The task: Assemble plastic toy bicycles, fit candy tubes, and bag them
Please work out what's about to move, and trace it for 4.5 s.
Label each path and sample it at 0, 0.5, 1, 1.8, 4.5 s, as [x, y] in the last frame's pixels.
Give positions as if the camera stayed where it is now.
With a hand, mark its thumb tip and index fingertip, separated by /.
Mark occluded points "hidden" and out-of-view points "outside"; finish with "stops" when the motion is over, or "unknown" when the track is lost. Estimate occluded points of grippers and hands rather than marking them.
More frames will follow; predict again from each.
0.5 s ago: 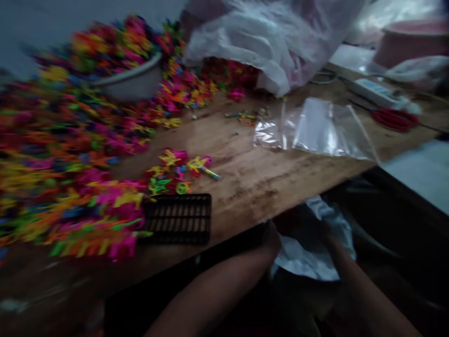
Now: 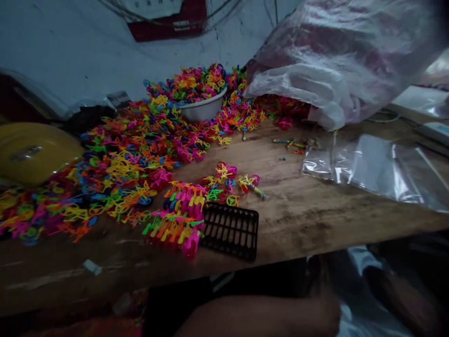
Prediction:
black slotted plastic rack: [229, 230] [229, 230] [218, 238] [218, 236] [222, 235]
yellow toy bicycle with pink wheel and candy tube: [248, 184] [248, 184] [248, 184] [245, 183] [265, 197]

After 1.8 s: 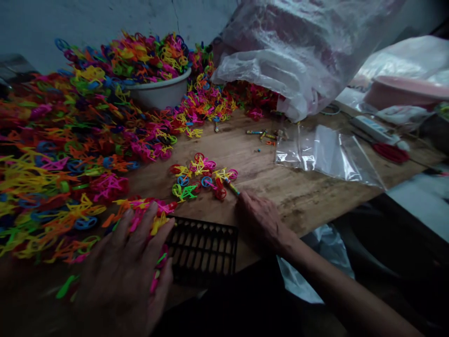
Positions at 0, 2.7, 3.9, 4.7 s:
black slotted plastic rack: [201, 251] [205, 250] [217, 223] [217, 223]
yellow toy bicycle with pink wheel and candy tube: [224, 181] [246, 192] stops
yellow toy bicycle with red wheels: [199, 164] [199, 164] [199, 164] [256, 154]
left hand: [171, 255]/[177, 219] [186, 250]/[182, 220] [187, 248]/[184, 215] [188, 239]/[191, 207]
right hand: [246, 205]/[243, 206] [258, 193]/[245, 178] [262, 184]/[255, 184] [268, 164]/[261, 158]

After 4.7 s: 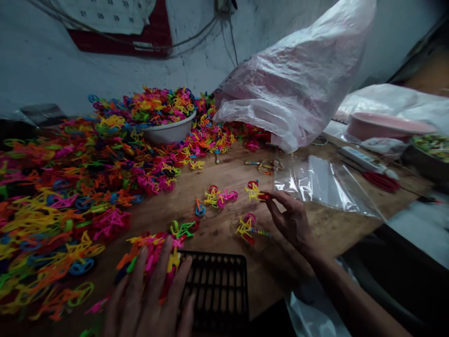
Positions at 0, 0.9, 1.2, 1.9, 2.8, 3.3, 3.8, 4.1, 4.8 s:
yellow toy bicycle with red wheels: [255, 191] [248, 215] [246, 224] [254, 257] [264, 266] [272, 234] [273, 212] stops
pink toy bicycle: [226, 198] [226, 198] [226, 198] [226, 198] [226, 198] [226, 198] [226, 198] [226, 198] [238, 209]
candy tube with gold ends: hidden hidden hidden [260, 255] [267, 263] [278, 233] [282, 215] stops
right hand: [267, 200]/[260, 195] [284, 209]/[273, 204] [271, 164]/[270, 167] [278, 255]/[266, 252] [284, 260]/[272, 258] [292, 233]/[282, 227] [274, 182]/[270, 183] [275, 161]/[275, 164] [279, 171]/[276, 170]

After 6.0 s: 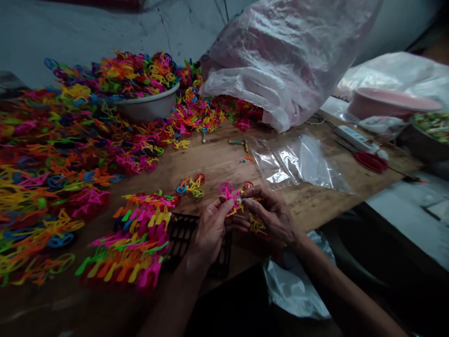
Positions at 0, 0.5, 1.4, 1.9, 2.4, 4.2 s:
pink toy bicycle: [232, 198] [244, 202] [239, 212] [241, 215] [251, 223] [225, 200]
candy tube with gold ends: [241, 200] [255, 195] [246, 202] [246, 207] [254, 221] hidden
left hand: [237, 202]/[237, 200] [250, 210]/[245, 209] [242, 204]/[245, 204] [244, 204]/[244, 210] unknown
right hand: [251, 202]/[246, 199] [258, 202]/[251, 191] [253, 209]/[248, 200] [255, 217]/[249, 206] [266, 234]/[259, 224] [261, 142]/[265, 141]

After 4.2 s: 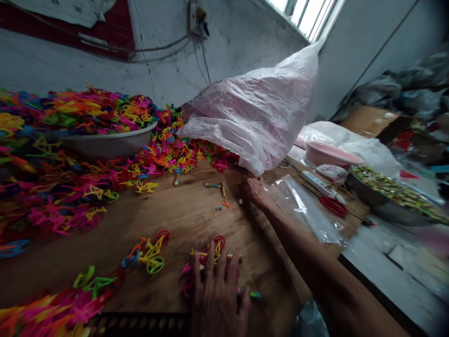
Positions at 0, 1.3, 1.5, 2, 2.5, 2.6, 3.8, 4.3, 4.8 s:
small bunch of candy tubes: [215, 186] [211, 186] [213, 177] [209, 193] outside outside [218, 334] [187, 320] outside
left hand: [238, 283]/[239, 254] [237, 286]/[238, 254] [236, 286]/[237, 253] [222, 263]/[206, 235] [256, 310]/[268, 311] [259, 327]/[270, 325] outside/[127, 331] [145, 271]/[159, 250] [148, 266]/[159, 239]
right hand: [239, 186]/[242, 185] [220, 188]/[227, 189] [213, 182]/[218, 182] [210, 195]/[215, 196] outside/[276, 319] outside/[325, 327] outside [183, 325]/[181, 330] outside

